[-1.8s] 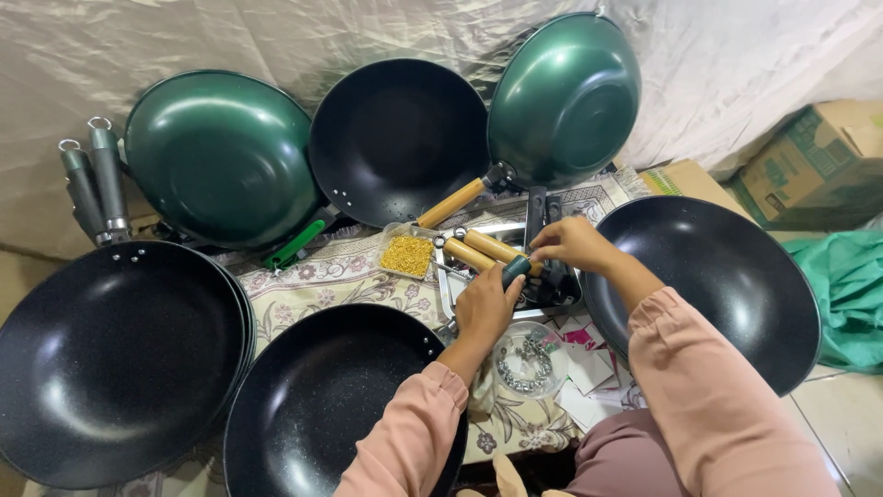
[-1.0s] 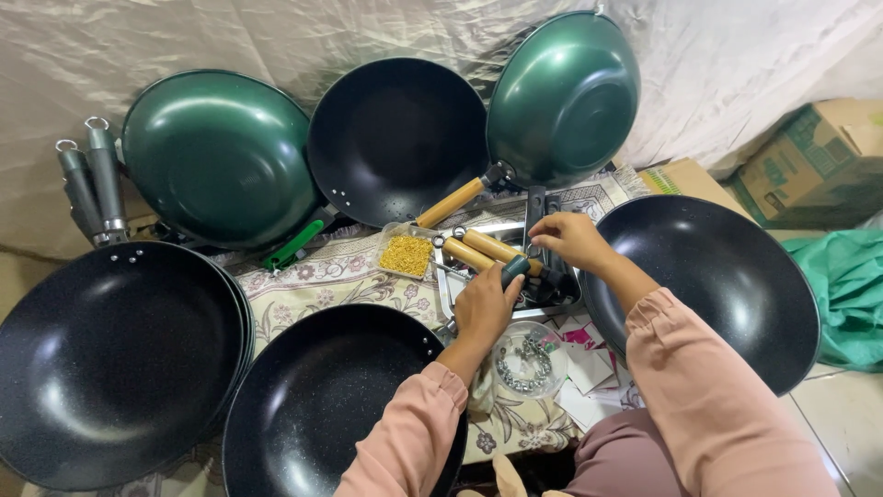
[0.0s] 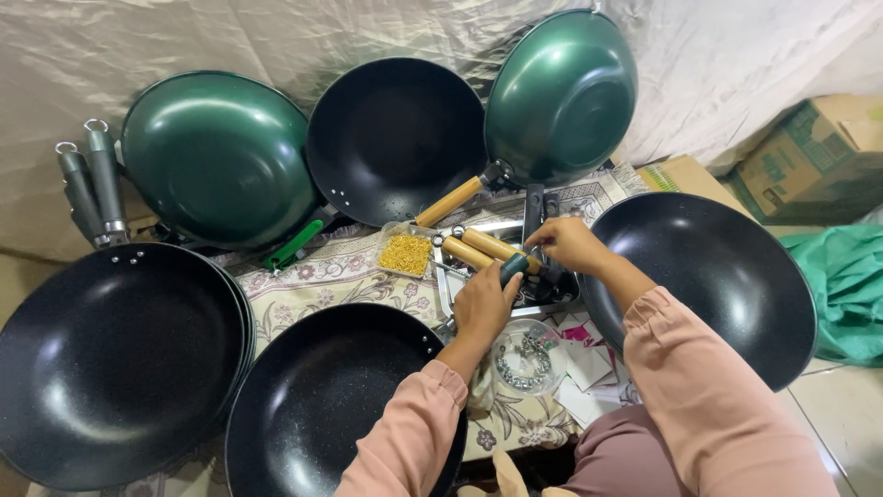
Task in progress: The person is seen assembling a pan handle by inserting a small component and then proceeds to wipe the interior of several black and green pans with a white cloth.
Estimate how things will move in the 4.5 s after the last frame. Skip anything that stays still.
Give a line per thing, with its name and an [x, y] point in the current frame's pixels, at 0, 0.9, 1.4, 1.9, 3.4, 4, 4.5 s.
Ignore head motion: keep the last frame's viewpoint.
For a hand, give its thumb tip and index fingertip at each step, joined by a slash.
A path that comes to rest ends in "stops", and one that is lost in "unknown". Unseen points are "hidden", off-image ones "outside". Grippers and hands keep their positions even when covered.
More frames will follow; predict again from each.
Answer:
left hand: [522, 275]/[500, 269] [520, 273]/[500, 269] [522, 269]/[504, 271] [512, 250]/[513, 267] stops
right hand: [545, 252]/[530, 247] [536, 257]/[530, 247] [531, 236]/[528, 237] [530, 227]/[526, 230] [541, 241]/[530, 229] [540, 245]/[532, 233] [536, 234]/[528, 232]

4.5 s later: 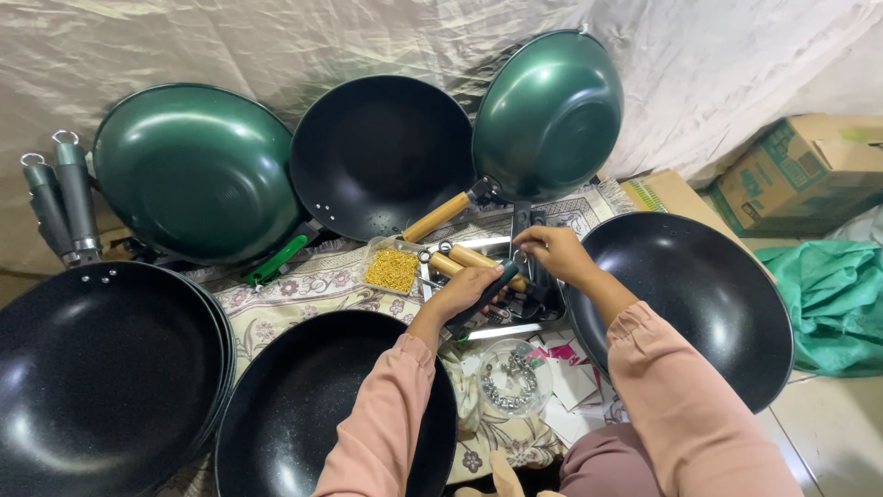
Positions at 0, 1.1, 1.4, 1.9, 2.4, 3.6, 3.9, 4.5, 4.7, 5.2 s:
right hand: [524, 249]/[516, 246] [527, 261]/[522, 254] [521, 254]/[527, 258] [524, 260]/[529, 265] [524, 267]/[518, 259] [519, 256]/[522, 259] [517, 254]/[529, 266] [527, 266]/[516, 255] [523, 265]/[515, 256] [517, 255]/[521, 265]

